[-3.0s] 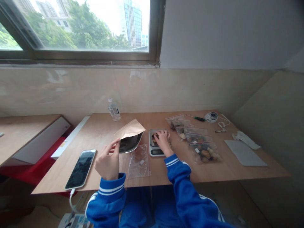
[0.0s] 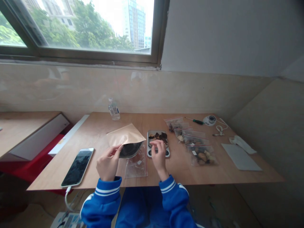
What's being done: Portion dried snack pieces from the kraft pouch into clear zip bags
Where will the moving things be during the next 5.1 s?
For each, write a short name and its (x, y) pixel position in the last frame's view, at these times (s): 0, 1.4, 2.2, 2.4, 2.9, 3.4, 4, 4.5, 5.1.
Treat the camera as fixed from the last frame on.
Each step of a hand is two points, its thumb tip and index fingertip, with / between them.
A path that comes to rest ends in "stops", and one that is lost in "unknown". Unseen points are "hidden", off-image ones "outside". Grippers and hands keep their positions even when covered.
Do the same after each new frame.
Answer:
kraft paper pouch with red label: (126, 138) (128, 141) (124, 138) (125, 138) (125, 139) (127, 140) (127, 146) (132, 147) (129, 146)
left hand: (121, 146)/(120, 146) (125, 153)/(125, 151) (116, 130)/(114, 130) (115, 131)/(115, 132) (115, 133)/(113, 135) (118, 138)/(117, 140) (118, 153)/(118, 155) (132, 166)/(134, 163) (126, 160)/(126, 156)
right hand: (154, 146)/(149, 145) (126, 149)/(123, 150) (149, 166)/(147, 161) (150, 172)/(146, 169) (154, 144)/(152, 138) (140, 163)/(131, 157) (130, 163)/(125, 161) unknown

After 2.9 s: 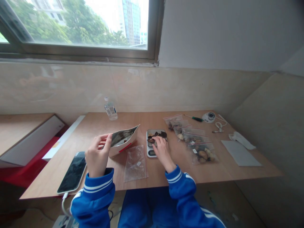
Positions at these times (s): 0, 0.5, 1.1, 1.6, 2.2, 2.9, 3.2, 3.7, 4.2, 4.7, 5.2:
kraft paper pouch with red label: (123, 140) (125, 142) (126, 148) (130, 149) (128, 147) (124, 138) (118, 128) (119, 131) stops
left hand: (111, 135)/(110, 137) (115, 141)/(114, 142) (116, 156)/(116, 159) (131, 169)/(134, 166) (124, 163)/(125, 159) (115, 133)/(114, 131) (97, 127)/(93, 119) (126, 152)/(127, 148) (127, 157)/(130, 155) (126, 160)/(129, 158) (126, 163)/(130, 162)
right hand: (154, 144)/(151, 138) (140, 166)/(130, 160) (129, 166)/(123, 164) unknown

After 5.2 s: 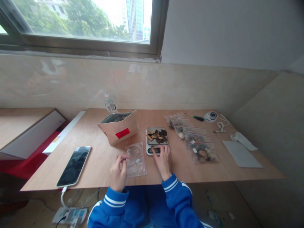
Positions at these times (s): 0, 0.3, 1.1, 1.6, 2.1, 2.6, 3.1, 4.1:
clear zip bag: (135, 160) (135, 160) (135, 160) (134, 158) (134, 158) (141, 161) (134, 156) (142, 151)
left hand: (124, 159)/(128, 159) (121, 159)/(126, 159) (130, 161)/(134, 161) (144, 161)/(140, 161) (139, 158)/(139, 159) (130, 161)/(131, 166) (131, 155)/(133, 159) (141, 147)/(142, 150)
right hand: (154, 149)/(157, 148) (154, 150)/(155, 150) (177, 158)/(176, 154) (176, 158)/(174, 156) (172, 159)/(169, 157) (153, 162)/(153, 168) (159, 141)/(160, 134) (166, 137)/(166, 136)

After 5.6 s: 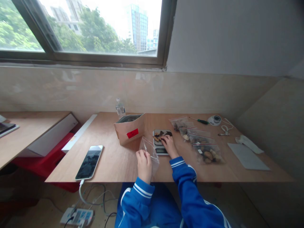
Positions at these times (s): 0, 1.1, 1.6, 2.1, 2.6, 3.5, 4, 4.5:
bunch of dried snack pieces: (162, 137) (155, 148) (148, 150) (149, 149) (150, 150) (147, 151) (146, 151) (143, 152)
left hand: (146, 153)/(148, 155) (148, 153)/(150, 156) (144, 152)/(146, 156) (144, 151)/(145, 154) (146, 152)/(147, 155) (143, 152)/(143, 155) (142, 152)/(143, 155) (138, 152)/(138, 153)
right hand: (162, 140)/(160, 138) (151, 146)/(150, 145) (157, 136)/(160, 136) (161, 140)/(161, 138) (151, 149)/(149, 145) (161, 134)/(157, 132) (152, 138)/(149, 135) (160, 134)/(157, 134)

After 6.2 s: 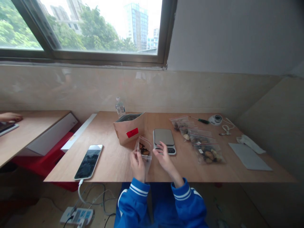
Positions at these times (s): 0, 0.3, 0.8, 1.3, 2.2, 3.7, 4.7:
clear zip bag: (145, 153) (145, 153) (153, 155) (155, 157) (155, 158) stops
bunch of dried snack pieces: (144, 151) (145, 150) (151, 157) (154, 159) (155, 160) stops
left hand: (138, 152)/(140, 153) (139, 153)/(142, 154) (145, 151)/(147, 149) (143, 148)/(144, 148) (143, 148)/(143, 148) (150, 152)/(149, 150) (151, 153)/(150, 151)
right hand: (153, 151)/(158, 142) (151, 154)/(148, 149) (163, 153)/(159, 149) (165, 151)/(163, 150) (170, 150)/(168, 149) (166, 151)/(164, 150) (164, 152)/(162, 151)

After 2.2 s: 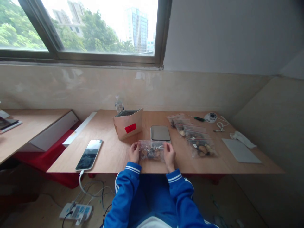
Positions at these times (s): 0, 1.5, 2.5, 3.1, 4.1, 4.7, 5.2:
left hand: (140, 143)/(141, 143) (147, 145)/(146, 145) stops
right hand: (166, 144)/(164, 144) (162, 145)/(161, 145) (160, 146)/(159, 145) (160, 146)/(159, 146) (156, 146)/(155, 143) (153, 146)/(151, 149) (154, 144)/(153, 147)

